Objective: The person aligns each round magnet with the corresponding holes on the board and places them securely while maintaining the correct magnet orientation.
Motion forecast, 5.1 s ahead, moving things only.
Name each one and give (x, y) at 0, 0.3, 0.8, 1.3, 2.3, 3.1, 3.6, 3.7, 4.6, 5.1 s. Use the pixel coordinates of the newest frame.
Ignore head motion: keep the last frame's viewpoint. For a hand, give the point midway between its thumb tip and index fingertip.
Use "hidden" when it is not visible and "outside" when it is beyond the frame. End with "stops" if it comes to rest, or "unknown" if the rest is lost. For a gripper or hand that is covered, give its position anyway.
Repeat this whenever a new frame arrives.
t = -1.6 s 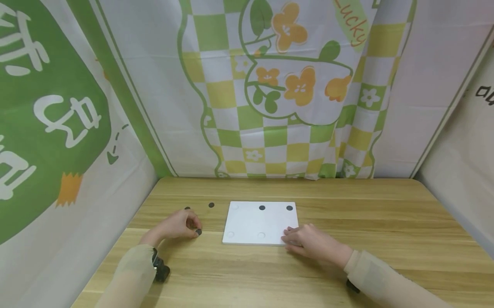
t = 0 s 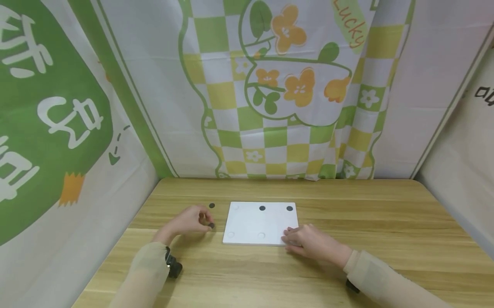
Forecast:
round black magnet: (211, 225) (217, 224) (225, 224) (232, 224) (245, 225) (256, 228) (260, 229) (261, 230) (263, 233) (263, 234)
left hand: (206, 225) (211, 224) (219, 223) (226, 224) (237, 225) (248, 227) (252, 228) (253, 228) (255, 231) (255, 232)

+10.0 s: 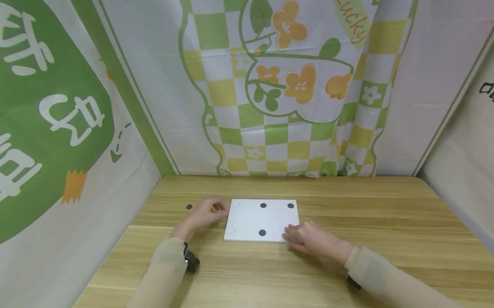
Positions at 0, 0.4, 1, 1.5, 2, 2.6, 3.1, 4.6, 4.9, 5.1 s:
left hand: (220, 211) (212, 208) (202, 202) (196, 201) (194, 198) (191, 200) (189, 201) (185, 204) stops

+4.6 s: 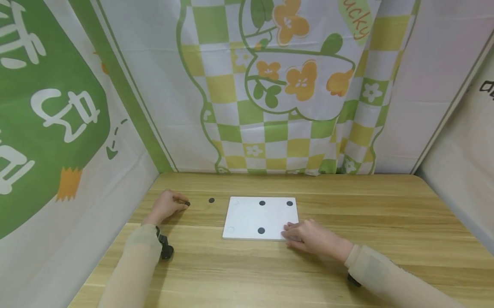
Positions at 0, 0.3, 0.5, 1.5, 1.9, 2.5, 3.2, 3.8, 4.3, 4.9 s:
round black magnet: (188, 203) (188, 204) (188, 204) (188, 205) (188, 204) (189, 205) (192, 203) (198, 202) (204, 204) (212, 208)
left hand: (183, 202) (183, 203) (183, 203) (183, 204) (183, 204) (183, 204) (186, 202) (193, 203) (198, 205) (207, 208)

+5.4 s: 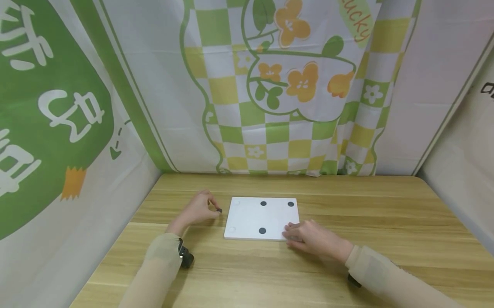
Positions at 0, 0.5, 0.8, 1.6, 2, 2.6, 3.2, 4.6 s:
round black magnet: (219, 210) (224, 214) (227, 217) (230, 223) (232, 226) stops
left hand: (213, 210) (217, 214) (220, 217) (224, 224) (224, 226) (225, 227) (225, 226) (219, 217)

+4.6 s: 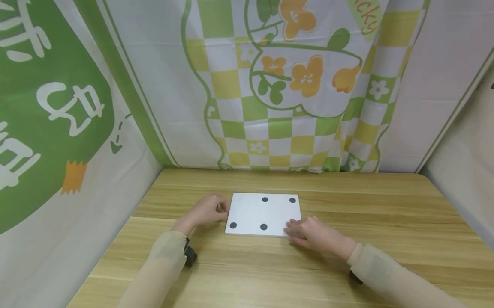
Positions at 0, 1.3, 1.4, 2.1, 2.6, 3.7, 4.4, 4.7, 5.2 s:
left hand: (220, 213) (210, 199) stops

